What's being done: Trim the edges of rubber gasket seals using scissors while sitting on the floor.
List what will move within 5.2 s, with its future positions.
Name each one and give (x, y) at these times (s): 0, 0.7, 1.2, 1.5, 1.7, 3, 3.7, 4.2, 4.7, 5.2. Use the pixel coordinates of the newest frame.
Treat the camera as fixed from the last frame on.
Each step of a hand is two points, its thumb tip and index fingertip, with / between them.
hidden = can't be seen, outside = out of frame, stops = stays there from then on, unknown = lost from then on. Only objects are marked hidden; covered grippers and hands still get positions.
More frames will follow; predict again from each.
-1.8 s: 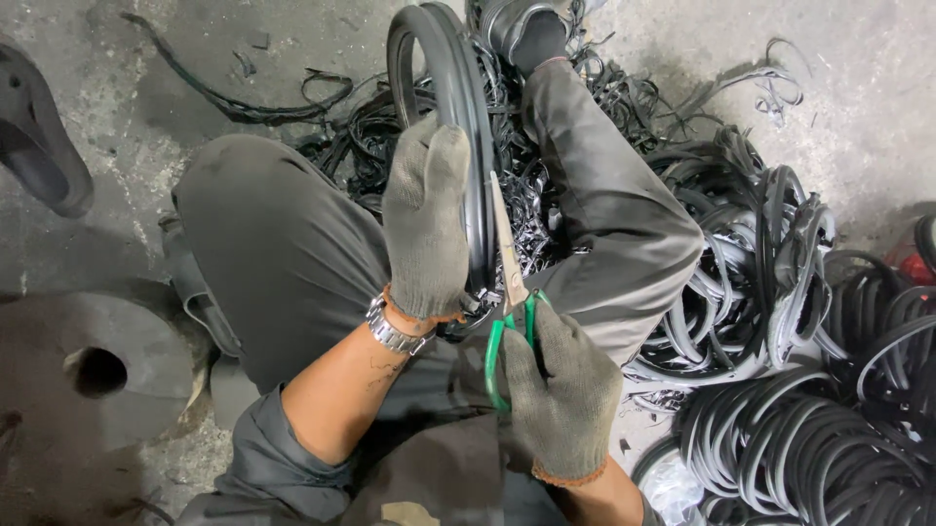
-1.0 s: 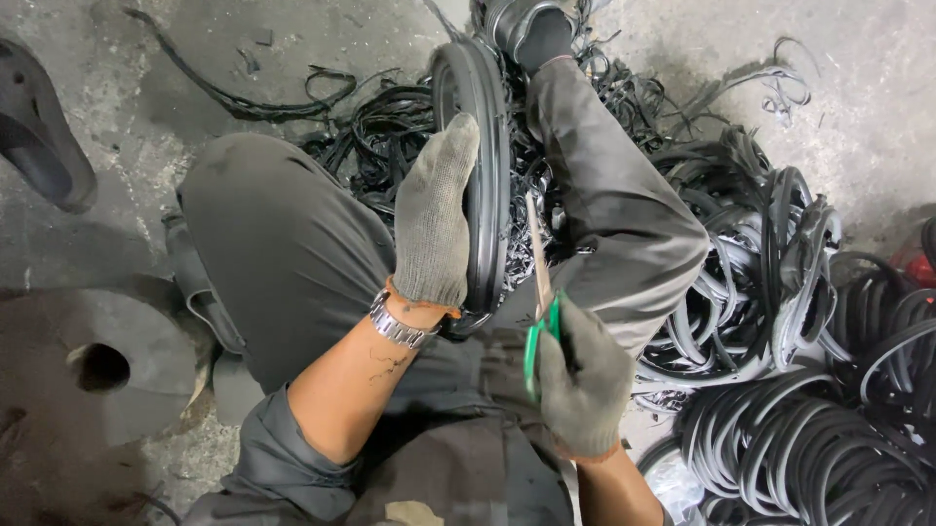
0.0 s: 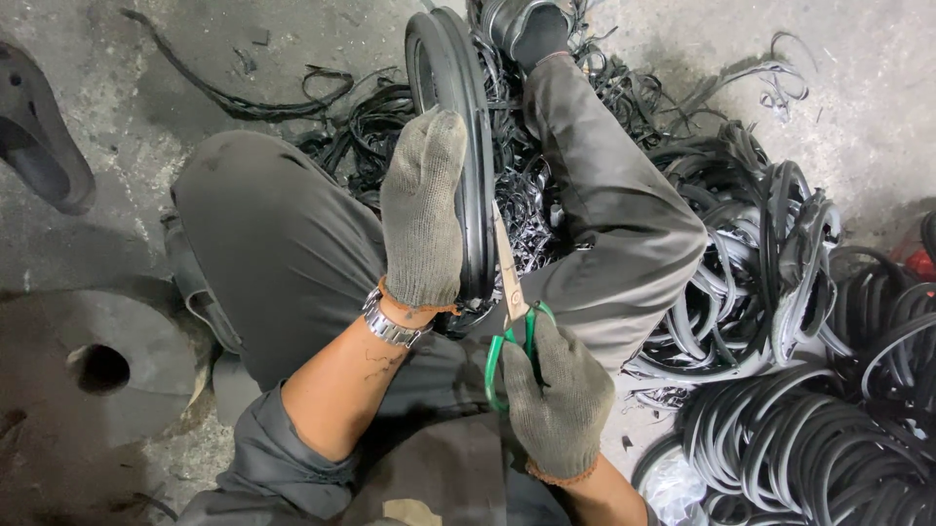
black rubber gasket ring: (467, 161) (499, 159) (598, 298) (642, 307) (631, 313) (424, 158) (410, 153) (469, 156) (451, 172) (441, 162)
green-handled scissors: (516, 307) (546, 243) (643, 367) (680, 386) (691, 392) (485, 303) (475, 278) (549, 217) (523, 295) (499, 303)
left hand: (442, 122)/(467, 112) (492, 165)/(518, 152) (589, 258)/(602, 253) (653, 264)/(655, 272) (639, 253)/(642, 260) (401, 126)/(431, 118) (388, 135)/(411, 129) (461, 159)/(475, 148) (426, 131)/(456, 125) (416, 125)/(440, 111)
right hand: (509, 346)/(533, 309) (545, 279)/(552, 255) (648, 393)/(652, 378) unknown

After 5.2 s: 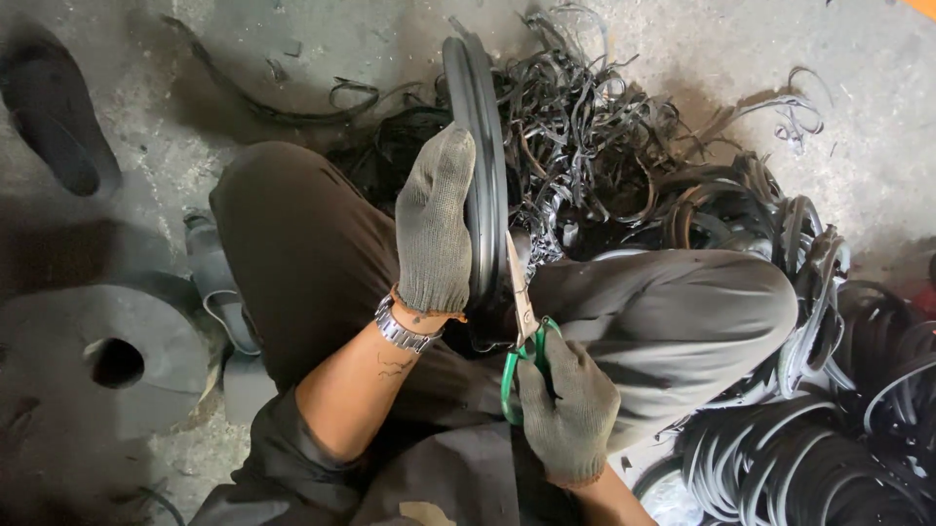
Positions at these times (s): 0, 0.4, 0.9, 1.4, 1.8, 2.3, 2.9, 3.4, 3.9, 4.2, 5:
black rubber gasket ring: (483, 183) (479, 177) (495, 176) (511, 197) (508, 204) (487, 188) (483, 184) (510, 197) (501, 193) (500, 190) (505, 199)
green-handled scissors: (525, 323) (522, 320) (539, 291) (589, 245) (571, 297) (527, 330) (520, 326) (567, 291) (536, 330) (531, 325) (556, 315)
left hand: (463, 147)/(484, 133) (459, 140)/(484, 129) (480, 162)/(499, 136) (499, 188)/(513, 176) (479, 154)/(498, 148) (470, 143)/(490, 135) (468, 142)/(485, 135) (498, 161)/(519, 174) (483, 152)/(505, 151) (480, 152)/(501, 147) (486, 148)/(511, 172)
right hand: (529, 362)/(545, 326) (521, 359)/(543, 322) (536, 334)/(555, 300) (590, 279)/(601, 255) (574, 329)/(582, 300) (528, 369)/(542, 333) (517, 364)/(539, 330) (566, 322)/(580, 293) (539, 369)/(551, 330) (529, 363)/(545, 330) (554, 349)/(566, 313)

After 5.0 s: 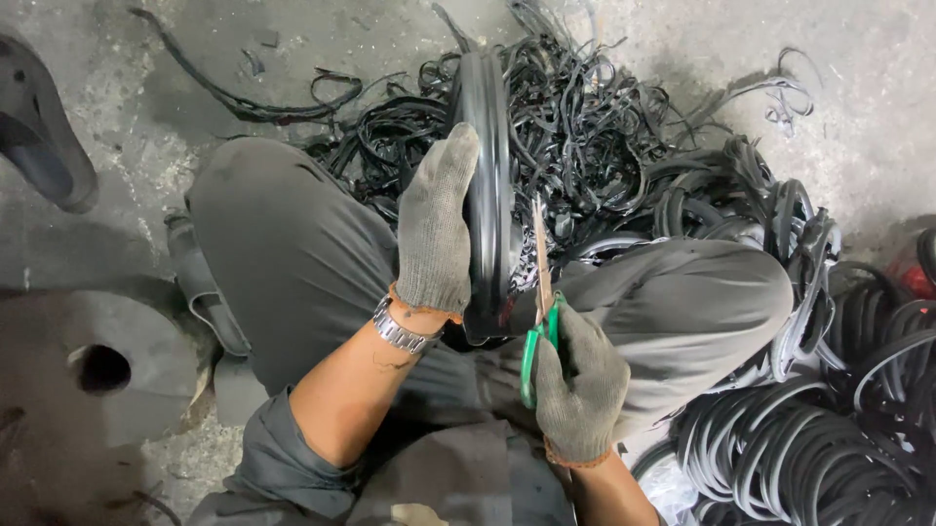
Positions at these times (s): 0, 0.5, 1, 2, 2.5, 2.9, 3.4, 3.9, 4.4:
black rubber gasket ring: (487, 190) (483, 182) (484, 195) (472, 177) (516, 176) (501, 165) (487, 162) (486, 164) (489, 170)
green-handled scissors: (544, 305) (547, 307) (541, 310) (516, 325) (547, 303) (559, 320) (555, 310) (560, 310) (554, 323)
left hand: (465, 138)/(492, 163) (453, 143)/(487, 142) (451, 145)/(491, 146) (456, 144)/(491, 140) (510, 179)/(530, 176) (489, 174)/(511, 181) (483, 176)/(496, 154) (483, 178)/(498, 156) (472, 176)/(497, 170)
right hand: (543, 340)/(554, 303) (547, 340)/(559, 307) (543, 347)/(554, 313) (517, 365)/(532, 328) (544, 342)/(557, 302) (549, 357)/(577, 314) (543, 347)/(587, 313) (549, 342)/(597, 308) (557, 363)/(568, 324)

